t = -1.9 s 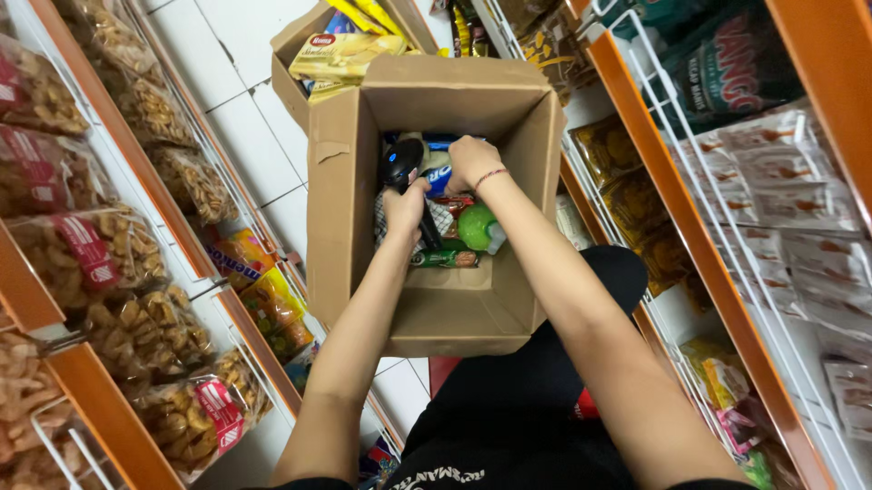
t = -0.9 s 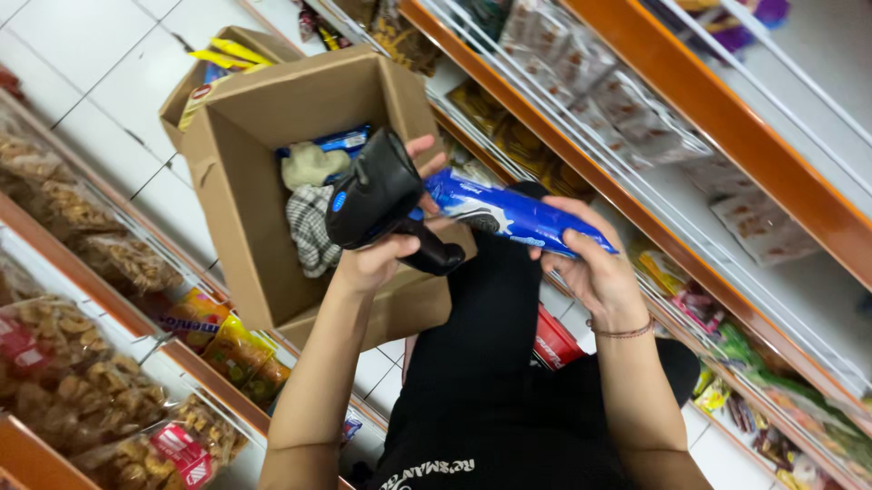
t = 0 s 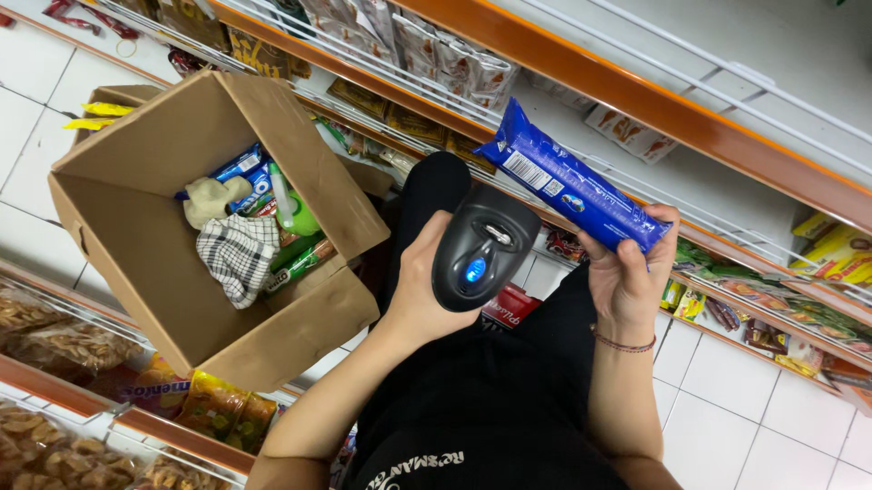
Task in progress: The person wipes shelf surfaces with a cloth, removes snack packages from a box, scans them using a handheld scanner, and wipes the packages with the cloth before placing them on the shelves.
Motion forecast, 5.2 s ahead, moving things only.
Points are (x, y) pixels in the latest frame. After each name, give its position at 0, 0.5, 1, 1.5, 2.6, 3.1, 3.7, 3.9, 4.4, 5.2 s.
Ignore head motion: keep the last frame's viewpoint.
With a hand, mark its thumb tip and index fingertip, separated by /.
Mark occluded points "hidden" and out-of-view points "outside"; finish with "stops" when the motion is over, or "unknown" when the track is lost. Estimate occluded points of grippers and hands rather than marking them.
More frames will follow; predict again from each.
black handheld barcode scanner: (484, 249) (455, 214) (458, 192) (399, 245) outside outside outside outside (223, 198) (279, 245)
blue original Oreo pack: (575, 184) (544, 216) (538, 236) (613, 195) (643, 33) (592, 51) (592, 54) (584, 29) stops
left hand: (488, 276)/(485, 237) (479, 276)/(485, 206) (486, 262)/(501, 200) (431, 314)/(457, 178) (511, 65)/outside (503, 52)/(489, 19) (498, 56)/outside (450, 60)/outside (278, 220)/(243, 201) (303, 264)/(278, 258)
right hand: (629, 240)/(651, 210) (568, 307)/(570, 292) (567, 251)/(559, 178) (581, 222)/(650, 160) (690, 85)/(737, 80) (686, 85)/(681, 100) (675, 90)/(671, 107) (704, 90)/(719, 78) (461, 128)/(462, 126) (233, 199)/(231, 198)

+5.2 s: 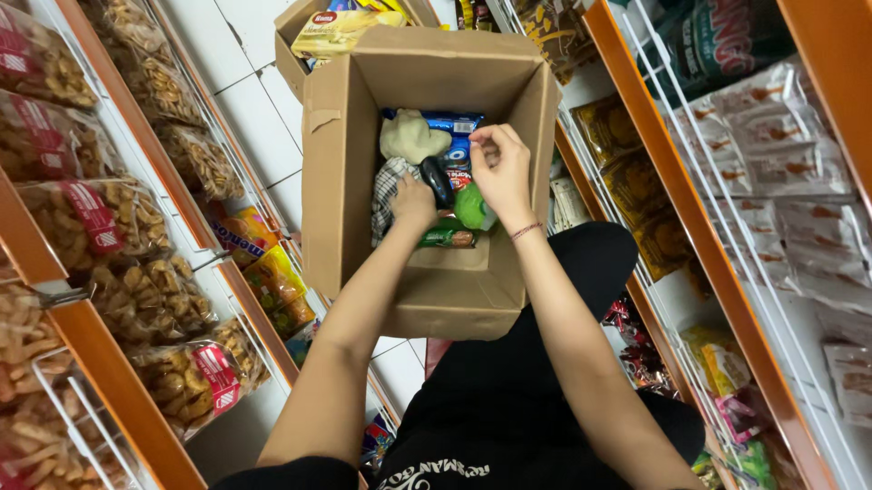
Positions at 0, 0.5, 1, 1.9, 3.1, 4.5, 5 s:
black handheld barcode scanner: (435, 184) (424, 211) stops
blue and pink strawberry Oreo pack: (455, 152) (455, 152) (436, 156) (465, 105) outside outside (696, 461)
pale yellow cloth: (411, 137) (404, 133) (384, 118) (403, 89) outside outside (671, 251)
left hand: (437, 212)/(418, 189) (409, 150)/(403, 137) (392, 112)/(391, 112) (406, 126)/(393, 68) outside outside (651, 320)/(679, 275)
right hand: (474, 142)/(473, 141) (462, 120)/(473, 115) (446, 146)/(467, 142) (472, 103)/(493, 83) (742, 418)/(744, 370) (790, 487)/(748, 435) (717, 433)/(664, 381)

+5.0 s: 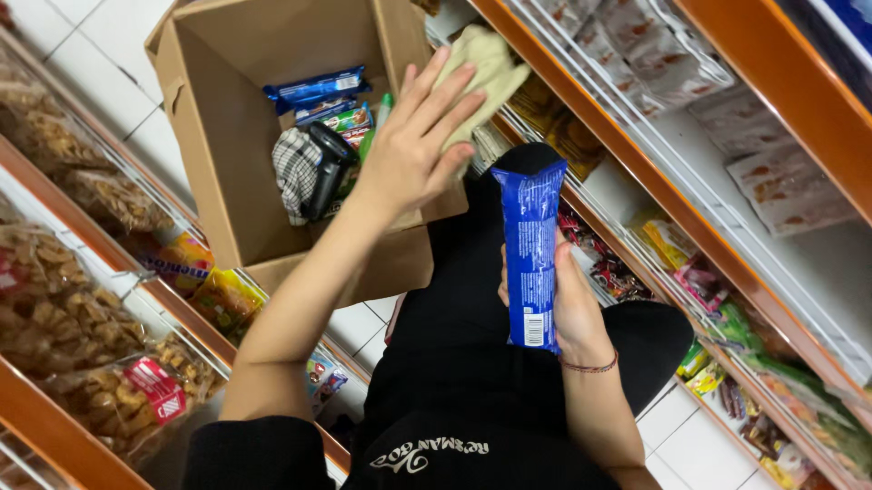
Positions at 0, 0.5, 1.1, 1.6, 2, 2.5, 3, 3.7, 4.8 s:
blue and pink strawberry Oreo pack: (530, 256) (483, 206) (447, 193) (446, 183) (479, 127) (642, 179) (753, 236) (622, 168) (418, 211)
pale yellow cloth: (477, 84) (426, 155) (400, 173) stops
black and white checkered cloth: (296, 173) (296, 173) (292, 144) (284, 104) (446, 175) (635, 240) (640, 305) (628, 267) (273, 170)
left hand: (474, 152)/(479, 97) (434, 194)/(427, 166) (307, 159)/(292, 135) (295, 143)/(273, 129) (472, 254)/(477, 187) (603, 298)/(640, 274) (583, 339)/(601, 301) (592, 330)/(619, 287) (330, 157)/(317, 153)
right hand: (570, 240)/(523, 216) (508, 179)/(461, 198) (466, 166)/(430, 172) (464, 159)/(429, 159) (485, 205)/(468, 191) (640, 229)/(634, 179) (749, 274)/(742, 225) (619, 257)/(606, 214) (413, 222)/(405, 202)

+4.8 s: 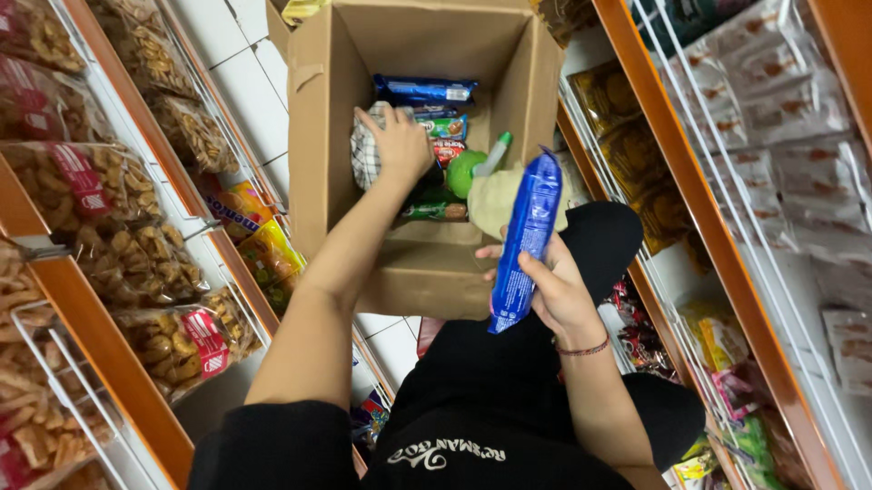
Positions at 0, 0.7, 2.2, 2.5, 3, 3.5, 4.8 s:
black handheld barcode scanner: (429, 181) (425, 188) (584, 323) (589, 313) (731, 306) outside hidden
blue and pink strawberry Oreo pack: (526, 242) (521, 195) (639, 217) (657, 253) (732, 325) outside outside
black and white checkered cloth: (373, 144) (411, 143) stops
left hand: (422, 142)/(409, 134) (430, 218)/(415, 209) (537, 350)/(564, 308) (534, 337)/(562, 300) (618, 327)/(691, 274) (848, 388)/outside outside
right hand: (522, 254)/(512, 227) (542, 201)/(516, 176) (671, 244)/(644, 180) (648, 287)/(681, 211) (705, 390)/(808, 352) outside outside

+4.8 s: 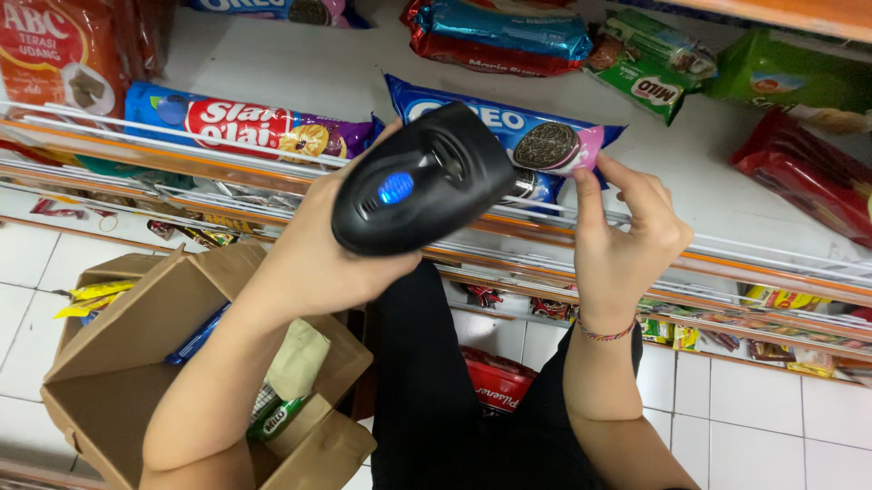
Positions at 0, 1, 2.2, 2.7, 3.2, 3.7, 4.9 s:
black handheld barcode scanner: (422, 181) (421, 160) (262, 323) (267, 345) stops
blue and pink strawberry Oreo pack: (497, 132) (501, 140) hidden hidden hidden hidden (513, 78)
metallic blue Oreo BTS pack: (199, 336) (199, 336) (199, 336) (199, 336) (73, 321) outside (507, 299)
left hand: (410, 256)/(410, 136) (417, 227)/(414, 188) (289, 343)/(269, 334) (240, 307)/(248, 311) (243, 298)/(235, 317) (143, 354)/(94, 354) (445, 323)/(405, 256)
right hand: (580, 167)/(599, 157) (577, 189)/(579, 194) (234, 288)/(230, 282) (219, 283)/(215, 280) (222, 277)/(216, 275) (219, 252)/(228, 238) (581, 284)/(602, 238)

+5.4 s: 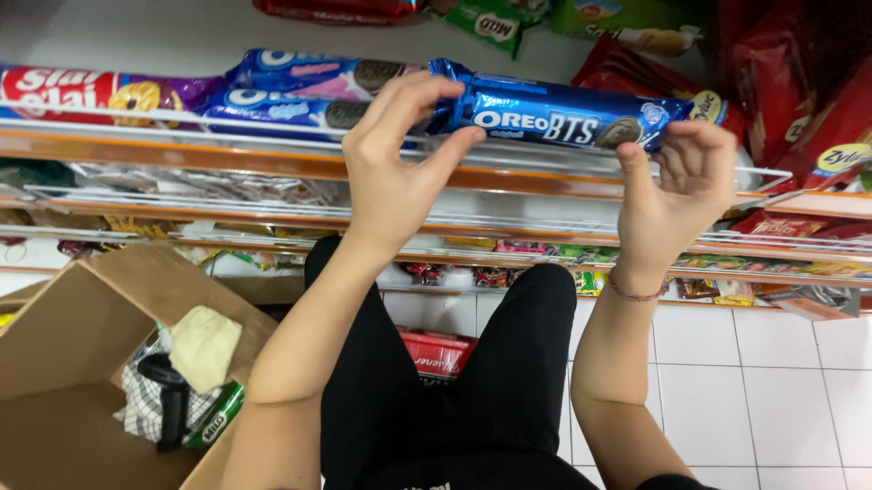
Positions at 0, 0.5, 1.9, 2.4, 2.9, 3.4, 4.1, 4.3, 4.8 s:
metallic blue Oreo BTS pack: (561, 117) (547, 107) (522, 121) (514, 116) hidden hidden hidden hidden hidden
small blue Oreo packet: hidden hidden hidden hidden hidden hidden (171, 317) (135, 323) (56, 308)
left hand: (477, 129)/(452, 77) (464, 122)/(464, 94) (483, 137)/(451, 96) (429, 168)/(421, 117) (228, 305)/(217, 292) (139, 317)/(136, 325) (166, 309)/(157, 325) (150, 316)/(123, 327) (37, 331)/(18, 316)
right hand: (622, 142)/(673, 127) (606, 132)/(613, 131) (621, 121)/(600, 120) (617, 130)/(621, 111) (296, 215)/(296, 209) (123, 289)/(110, 290) (125, 285)/(113, 285) (121, 285)/(109, 285) (101, 289)/(88, 254)

